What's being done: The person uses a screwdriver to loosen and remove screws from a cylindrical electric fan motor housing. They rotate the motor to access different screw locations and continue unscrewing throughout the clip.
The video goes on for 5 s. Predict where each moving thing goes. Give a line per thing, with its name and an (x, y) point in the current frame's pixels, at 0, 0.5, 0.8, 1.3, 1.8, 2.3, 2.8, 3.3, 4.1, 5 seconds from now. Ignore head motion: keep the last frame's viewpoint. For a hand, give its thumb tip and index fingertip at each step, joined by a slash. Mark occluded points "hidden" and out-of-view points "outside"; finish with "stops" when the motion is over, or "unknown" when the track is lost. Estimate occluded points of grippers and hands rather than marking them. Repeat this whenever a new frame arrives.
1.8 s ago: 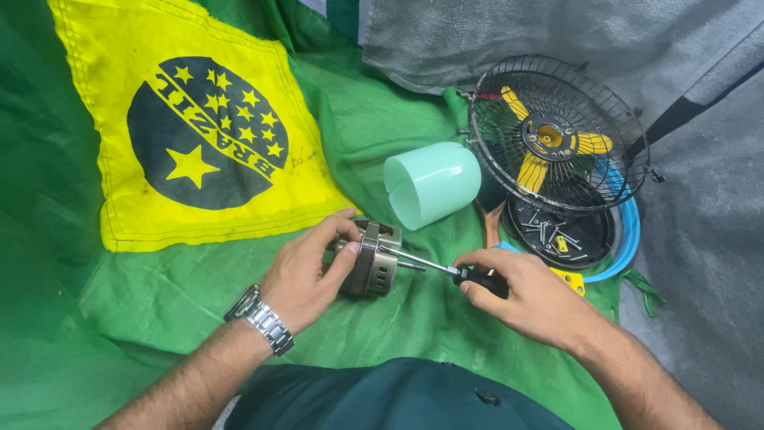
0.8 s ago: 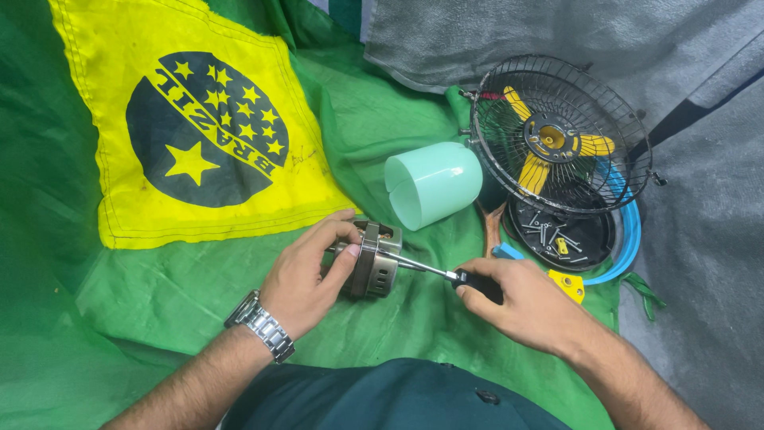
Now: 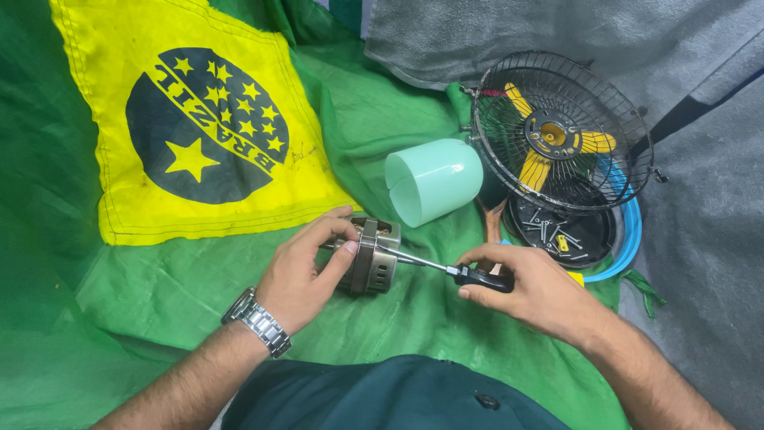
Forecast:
right hand: (460, 293)/(461, 265) (464, 297)/(463, 269) (458, 293)/(462, 269) (456, 298)/(460, 270) (466, 289)/(461, 277) (455, 304)/(466, 284) (457, 301)/(459, 269) stops

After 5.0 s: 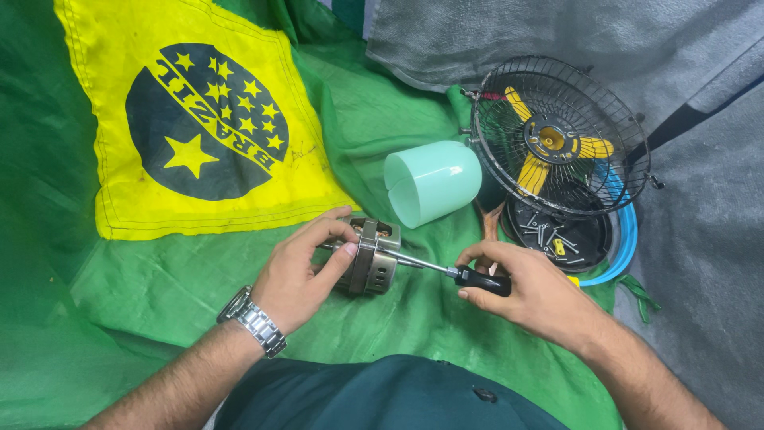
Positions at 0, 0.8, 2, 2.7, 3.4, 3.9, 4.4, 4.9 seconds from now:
right hand: (460, 297)/(462, 265) (451, 296)/(461, 268) (463, 291)/(461, 275) (463, 295)/(461, 281) (470, 296)/(461, 294) (465, 294)/(461, 297) (456, 309)/(453, 288) (461, 297)/(458, 278)

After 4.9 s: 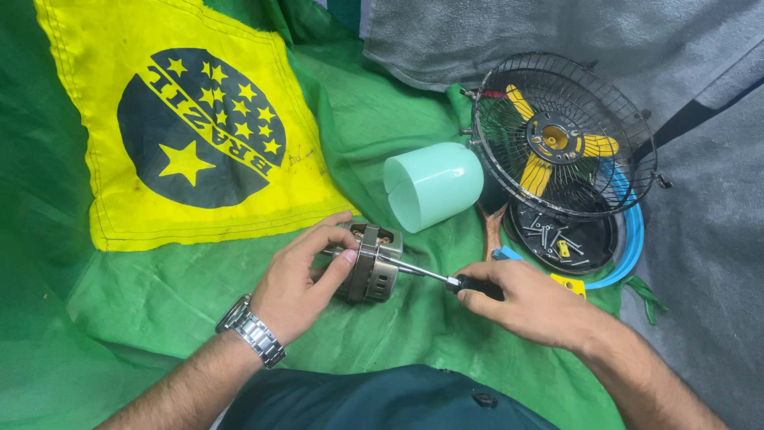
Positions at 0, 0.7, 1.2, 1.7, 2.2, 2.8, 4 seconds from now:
right hand: (461, 302)/(457, 283) (456, 306)/(462, 283) (460, 308)/(455, 280) (467, 295)/(468, 291) (468, 297)/(466, 298) (454, 310)/(464, 294) (454, 304)/(459, 275)

